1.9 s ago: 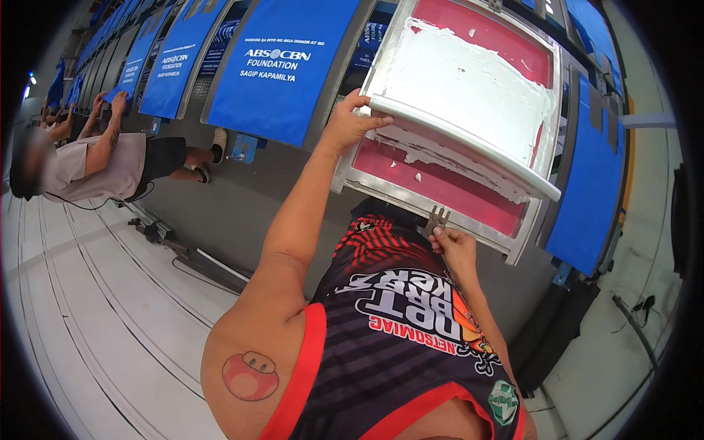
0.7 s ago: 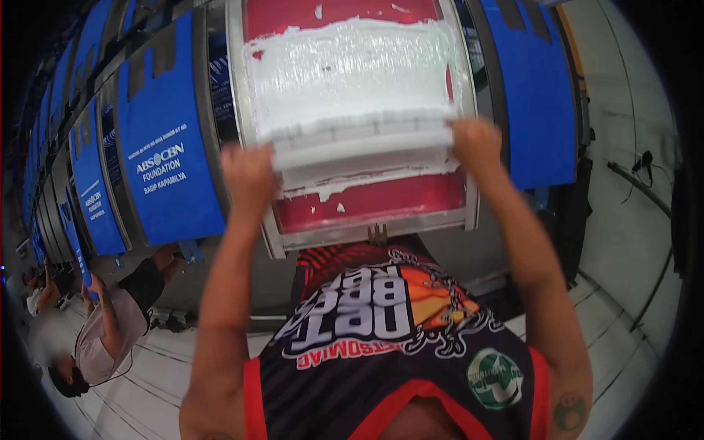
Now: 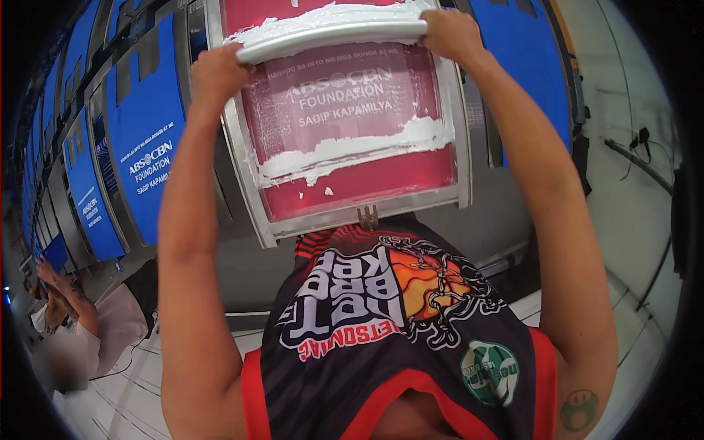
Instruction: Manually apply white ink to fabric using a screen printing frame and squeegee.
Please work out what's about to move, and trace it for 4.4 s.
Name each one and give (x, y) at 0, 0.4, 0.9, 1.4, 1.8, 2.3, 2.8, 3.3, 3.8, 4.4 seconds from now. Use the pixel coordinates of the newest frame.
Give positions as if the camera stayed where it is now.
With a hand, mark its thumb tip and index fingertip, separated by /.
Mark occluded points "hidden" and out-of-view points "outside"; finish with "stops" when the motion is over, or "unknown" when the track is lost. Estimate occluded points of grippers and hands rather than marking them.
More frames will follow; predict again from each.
aluminum screen printing frame with pink mesh: (341, 93) (341, 93) (341, 93) (360, 106) (360, 87) (349, 84) (418, 68) (525, 80) (517, 87) (513, 86)
long metal-handled squeegee: (333, 35) (342, 69) (327, 2) outside (359, 122) (345, 140) (405, 118) (522, 101) (519, 107) (513, 113)
left hand: (249, 61)/(242, 52) (250, 100)/(249, 84) (313, 12)/outside (317, 2)/outside (334, 123)/(343, 111) (253, 175)/(228, 154) (301, 138)/(278, 109) (480, 99)/(461, 84) (479, 114)/(461, 99) (473, 120)/(452, 100)
right hand: (432, 37)/(424, 24) (436, 60)/(433, 53) (391, 203)/(405, 210) (374, 238)/(370, 240) (367, 221)/(368, 226) (480, 150)/(489, 150) (514, 152)/(498, 156) (575, 136)/(563, 144) (569, 128)/(557, 130) (568, 131)/(556, 133)

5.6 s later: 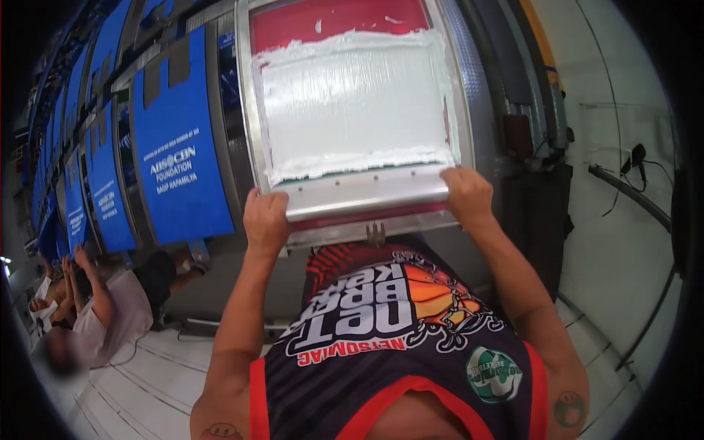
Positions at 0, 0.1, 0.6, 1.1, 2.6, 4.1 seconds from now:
aluminum screen printing frame with pink mesh: (355, 108) (355, 108) (355, 108) (355, 108) (359, 106) (544, 96)
long metal-handled squeegee: (366, 198) (360, 117) (358, 106) (357, 99) (373, 187) (549, 153)
left hand: (281, 204)/(287, 199) (275, 137)/(277, 124) (272, 122)/(274, 117) (275, 122)/(273, 113) (348, 187)/(357, 178) (491, 147)/(487, 123)
right hand: (449, 168)/(445, 163) (445, 106)/(448, 108) (443, 99)/(442, 93) (443, 94)/(442, 89) (374, 236)/(371, 238) (596, 182)/(580, 184)

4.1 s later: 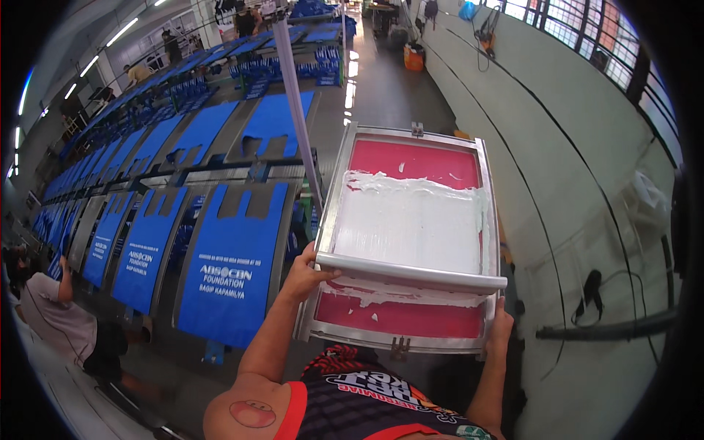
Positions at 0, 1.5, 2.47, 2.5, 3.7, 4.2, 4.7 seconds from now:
aluminum screen printing frame with pink mesh: (409, 233) (345, 218) (328, 330) (328, 329) (307, 325) (312, 329) (312, 329)
long metal-handled squeegee: (409, 278) (370, 248) (356, 313) (353, 310) (329, 312) (341, 312) (356, 295)
left hand: (339, 277)/(336, 258) (332, 310)/(303, 300) (403, 351)/(395, 364) (401, 351)/(394, 364) (385, 351)/(380, 365) (386, 353)/(372, 354) (400, 338)/(387, 341)
right hand: (503, 297)/(487, 310) (446, 191)/(440, 204) (304, 226)/(307, 226) (304, 227)/(306, 226) (286, 236)/(284, 231) (304, 254)/(294, 260) (306, 244)/(305, 252)

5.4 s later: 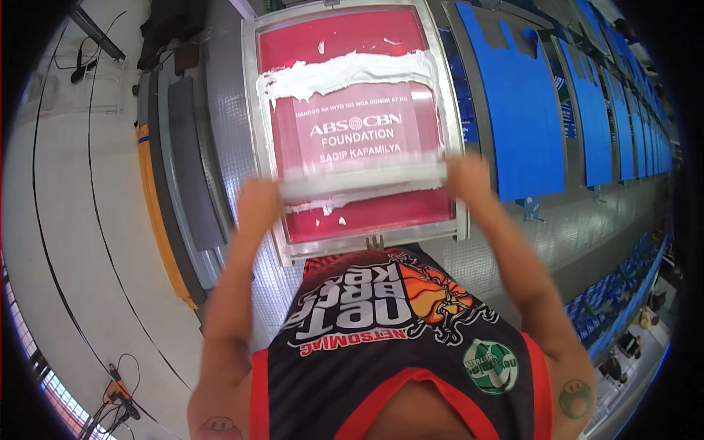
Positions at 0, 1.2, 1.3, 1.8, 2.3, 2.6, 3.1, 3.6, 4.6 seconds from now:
aluminum screen printing frame with pink mesh: (357, 123) (369, 137) (367, 127) (363, 121) (359, 116) (406, 117) (510, 114) stops
long metal-handled squeegee: (363, 179) (356, 41) (357, 46) (379, 202) (351, 157) (392, 163) (527, 139) (526, 136) (530, 147)
left hand: (274, 193)/(278, 184) (339, 54)/(335, 36) (340, 58)/(336, 41) (357, 208)/(366, 198) (270, 185)/(262, 170) (303, 192)/(290, 173) (489, 146)/(465, 131) (488, 142)/(470, 135) (491, 155)/(475, 140)
right hand: (447, 173)/(445, 163) (382, 258)/(379, 262) (379, 255)/(377, 258) (375, 247)/(373, 250) (470, 173)/(455, 178) (510, 193)/(491, 197) (577, 169)/(562, 175) (577, 169)/(571, 168) (527, 218)/(522, 222)

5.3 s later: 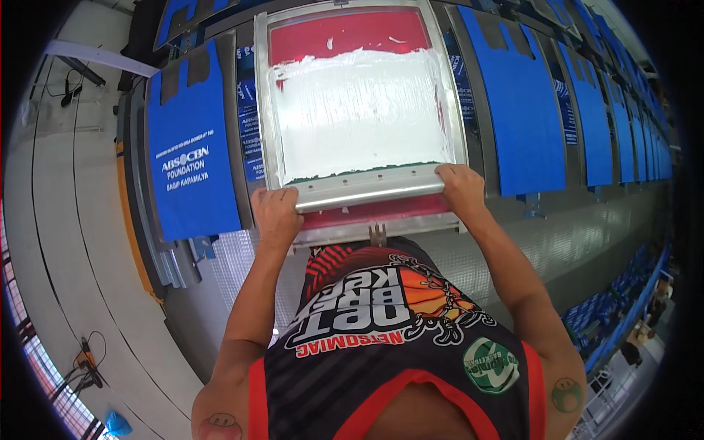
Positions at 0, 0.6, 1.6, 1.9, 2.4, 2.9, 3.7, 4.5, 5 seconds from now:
aluminum screen printing frame with pink mesh: (360, 112) (360, 112) (358, 125) (362, 125) (363, 120) (355, 112) (513, 118) stops
long metal-handled squeegee: (368, 189) (370, 190) (359, 46) (356, 41) (377, 191) (351, 162) (519, 133) (515, 146) (526, 93)
left hand: (293, 204)/(296, 192) (295, 205)/(297, 196) (342, 54)/(337, 38) (338, 49)/(335, 33) (353, 196)/(363, 183) (271, 186)/(258, 166) (482, 137)/(459, 123) (475, 152)/(458, 133) (477, 85)/(481, 76)
right hand: (445, 173)/(439, 167) (446, 175)/(441, 173) (377, 243)/(379, 245) (380, 247)/(380, 249) (375, 238)/(376, 243) (467, 163)/(456, 169) (572, 163)/(560, 170) (568, 161)/(569, 156) (560, 106)/(561, 99)

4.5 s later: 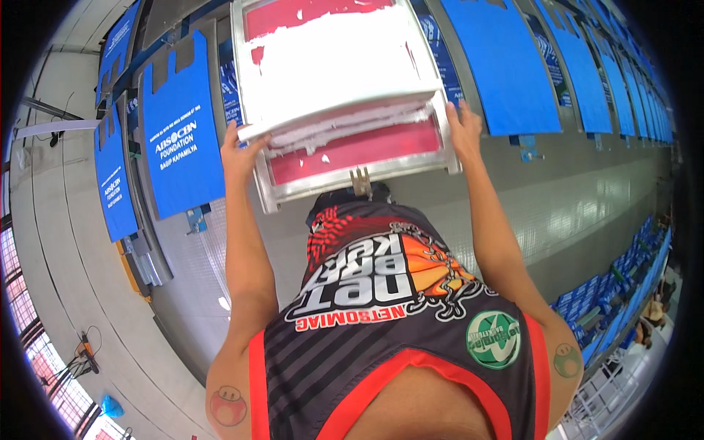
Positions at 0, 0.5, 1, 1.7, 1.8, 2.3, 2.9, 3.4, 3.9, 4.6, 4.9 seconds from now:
aluminum screen printing frame with pink mesh: (339, 75) (335, 78) (335, 78) (335, 78) (335, 78) (335, 78) (342, 89) (329, 77) (350, 72) (471, 63) (468, 61)
long metal-handled squeegee: (341, 112) (327, 46) (348, 141) (344, 101) (327, 52) (318, 9) (324, 26) (339, 129) (351, 112) (498, 85) (499, 87)
left hand: (264, 137)/(246, 125) (256, 70)/(260, 58) (267, 169)/(273, 150) (267, 123)/(271, 115) (257, 76)/(257, 66) (310, 19)/(309, 4) (313, 31)/(311, 19) (313, 142)/(315, 121) (262, 146)/(250, 130) (451, 87)/(431, 79) (455, 89)/(434, 84)
right hand: (443, 108)/(458, 102) (408, 39)/(403, 30) (433, 121)/(426, 115) (422, 86)/(420, 83) (402, 40)/(400, 33) (368, 203)/(379, 203) (364, 200)/(363, 204) (382, 183)/(386, 191) (470, 119)/(459, 132) (554, 114)/(546, 123) (552, 108)/(544, 116)

